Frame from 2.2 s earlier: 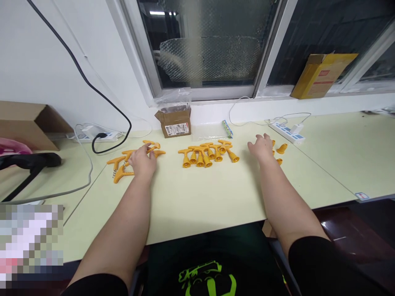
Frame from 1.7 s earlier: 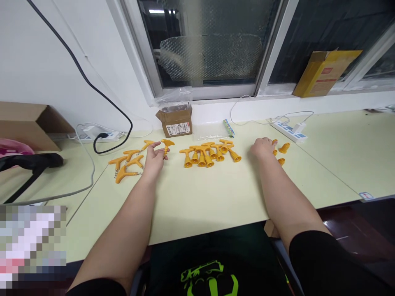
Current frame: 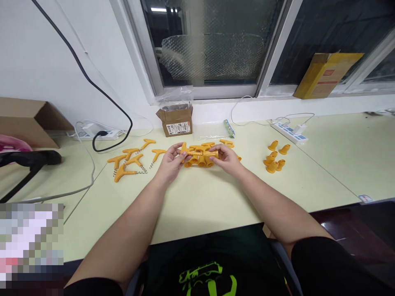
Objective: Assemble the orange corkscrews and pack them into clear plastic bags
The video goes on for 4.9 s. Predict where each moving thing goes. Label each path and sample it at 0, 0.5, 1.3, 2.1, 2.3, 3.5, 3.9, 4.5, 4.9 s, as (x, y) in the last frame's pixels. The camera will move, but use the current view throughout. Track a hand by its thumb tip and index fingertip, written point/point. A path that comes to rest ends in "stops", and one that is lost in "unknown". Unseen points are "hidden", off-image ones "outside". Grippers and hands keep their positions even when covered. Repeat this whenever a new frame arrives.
orange T-handle corkscrew: (185, 150) (188, 159) (186, 161) (217, 142) (215, 143) hidden hidden hidden hidden
orange T-handle corkscrew: (158, 154) (158, 154) (158, 154) (159, 153) (160, 153) (163, 148) (165, 149) (178, 151) (180, 152)
orange corkscrew sleeve: (212, 154) (210, 160) (208, 166) (226, 149) (225, 150) hidden hidden hidden hidden
orange corkscrew sleeve: (269, 162) (269, 162) (269, 162) (269, 162) (269, 162) hidden (250, 156) (216, 154) (214, 155)
left hand: (188, 153)/(184, 145) (200, 163)/(191, 159) (201, 167)/(189, 162) (157, 160)/(160, 156) (158, 160)/(159, 156) (170, 150)/(165, 145) (173, 149)/(167, 148) (187, 151)/(183, 152) (189, 150)/(184, 152)
right hand: (210, 158)/(210, 152) (206, 161)/(206, 159) (204, 160)/(205, 164) (215, 155)/(211, 147) (215, 155)/(211, 151) unknown

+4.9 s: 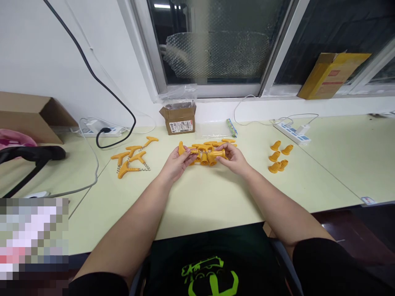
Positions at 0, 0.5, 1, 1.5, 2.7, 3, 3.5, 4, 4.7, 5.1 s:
orange T-handle corkscrew: (183, 150) (190, 153) (193, 161) (188, 157) (238, 144) (238, 144) (238, 144) (238, 144) hidden hidden
orange T-handle corkscrew: (138, 157) (138, 157) (138, 157) (138, 157) (142, 152) (148, 152) (169, 147) (175, 148) (180, 154) (184, 158)
orange corkscrew sleeve: (218, 154) (215, 158) (215, 166) (211, 161) (239, 152) (241, 153) (241, 153) (241, 153) hidden hidden
orange corkscrew sleeve: (275, 156) (275, 156) (275, 156) (275, 156) (275, 156) (275, 156) hidden hidden (224, 151) (218, 156)
left hand: (192, 149)/(187, 150) (201, 154)/(200, 153) (210, 168)/(199, 161) (204, 161)/(192, 157) (152, 162)/(149, 155) (153, 158)/(149, 152) (165, 151)/(159, 142) (177, 153)/(172, 142) (187, 155)/(182, 153) (193, 159)/(186, 158)
right hand: (217, 158)/(218, 151) (210, 162)/(211, 157) (209, 157)/(211, 164) (211, 155)/(212, 159) (239, 151)/(244, 153) (248, 147)/(251, 147) (271, 146)/(275, 144) unknown

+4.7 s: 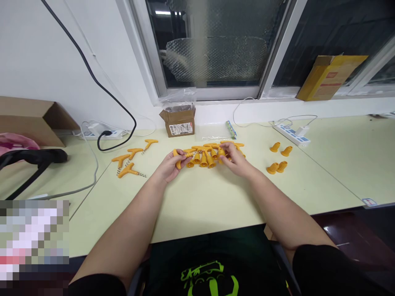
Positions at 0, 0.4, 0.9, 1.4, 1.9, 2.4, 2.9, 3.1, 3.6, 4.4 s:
orange T-handle corkscrew: (179, 156) (183, 160) (190, 159) (193, 167) (190, 164) (187, 159) (199, 158) (216, 139) (239, 146) (239, 145)
orange T-handle corkscrew: (150, 142) (150, 142) (150, 142) (150, 142) (150, 142) (150, 142) (150, 142) (150, 142) (150, 147) (164, 155)
orange corkscrew sleeve: (222, 153) (216, 158) (211, 163) (215, 171) (214, 169) (208, 163) (217, 165) (229, 150) (247, 152) (249, 153)
left hand: (186, 157)/(182, 155) (193, 161)/(185, 160) (200, 160)/(197, 160) (208, 175)/(197, 167) (206, 172)/(194, 163) (203, 163)/(189, 159) (183, 152)/(181, 150) (158, 157)/(154, 151) (156, 159)/(154, 160) (166, 161)/(159, 161)
right hand: (221, 157)/(221, 148) (214, 161)/(212, 155) (207, 168)/(206, 163) (207, 166)/(208, 174) (211, 165)/(210, 166) (212, 164)/(212, 159) (218, 161)/(216, 159) (231, 149)/(231, 147) (243, 150)/(243, 150) (265, 163)/(267, 160)

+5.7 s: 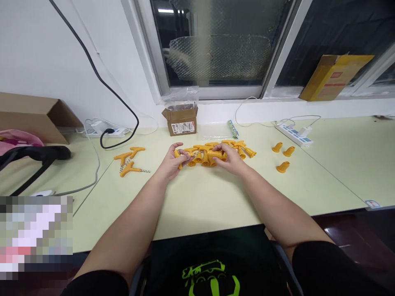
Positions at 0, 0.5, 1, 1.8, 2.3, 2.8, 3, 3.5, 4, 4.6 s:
orange T-handle corkscrew: (180, 156) (189, 163) (191, 160) (190, 160) (194, 157) (189, 156) (189, 158) (189, 161) stops
orange corkscrew sleeve: (215, 154) (213, 161) (211, 164) (213, 161) (214, 160) (212, 160) (211, 160) (210, 164) stops
left hand: (191, 156)/(183, 145) (199, 163)/(193, 150) (206, 168)/(197, 147) (206, 169)/(195, 149) (204, 161)/(196, 151) (200, 155)/(195, 158) (199, 155)/(197, 159) (205, 170)/(195, 166) (204, 167)/(199, 164) (205, 168)/(202, 164)
right hand: (215, 159)/(213, 152) (210, 166)/(208, 162) (206, 158)/(210, 164) (209, 164)/(209, 161) (208, 160)/(211, 160) (209, 165)/(208, 164) (211, 163)/(208, 164) (207, 163)/(208, 164) (207, 168)/(208, 159) (207, 163)/(207, 162)

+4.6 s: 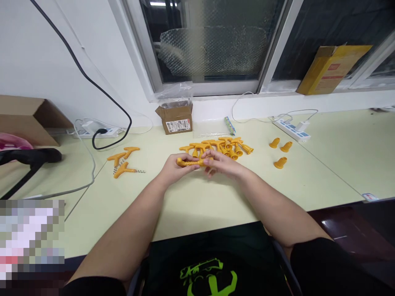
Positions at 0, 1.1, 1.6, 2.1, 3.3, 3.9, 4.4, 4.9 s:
orange T-handle corkscrew: (181, 162) (179, 159) (178, 156) (182, 164) (186, 169) (178, 158) (180, 166) (179, 160)
left hand: (200, 167)/(197, 162) (198, 163)/(192, 161) (197, 162)/(191, 161) (201, 170)/(196, 165) (202, 171)/(202, 165) (194, 155)/(189, 165) (193, 162)/(189, 169) (192, 153)/(190, 162)
right hand: (203, 161)/(203, 160) (204, 163)/(204, 160) (203, 165)/(202, 160) (204, 160)/(207, 162) (201, 155)/(211, 161) (201, 167)/(205, 161) (200, 159)/(204, 164) (202, 159)/(205, 158)

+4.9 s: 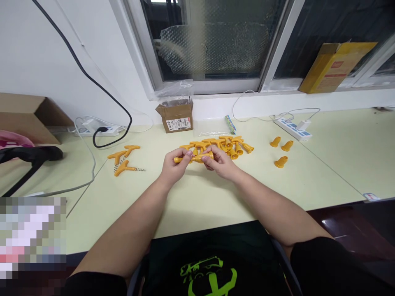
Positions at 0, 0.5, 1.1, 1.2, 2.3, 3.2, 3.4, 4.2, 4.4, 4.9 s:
orange T-handle corkscrew: (178, 159) (180, 154) (180, 154) (179, 153) (178, 158) (186, 152) (189, 155) (187, 155) (187, 156) (189, 147)
orange corkscrew sleeve: (205, 156) (205, 159) (206, 157) (205, 157) (204, 157) (201, 166) (199, 169) (196, 171) (196, 171) (199, 164)
left hand: (192, 152)/(190, 161) (194, 148)/(193, 157) (195, 149)/(194, 156) (194, 148)/(193, 155) (196, 163)/(195, 156) (192, 151)/(192, 153) (194, 154)/(190, 158) (195, 154)/(186, 162) (195, 155)/(186, 163) (191, 155)/(184, 146)
right hand: (202, 158)/(205, 157) (202, 166)/(201, 161) (203, 157)/(204, 157) (203, 160)/(203, 157) (202, 163)/(203, 156) (195, 170)/(199, 170) (193, 175)/(199, 174) (194, 177)/(198, 175) (195, 177)/(198, 174) (193, 171)/(195, 159)

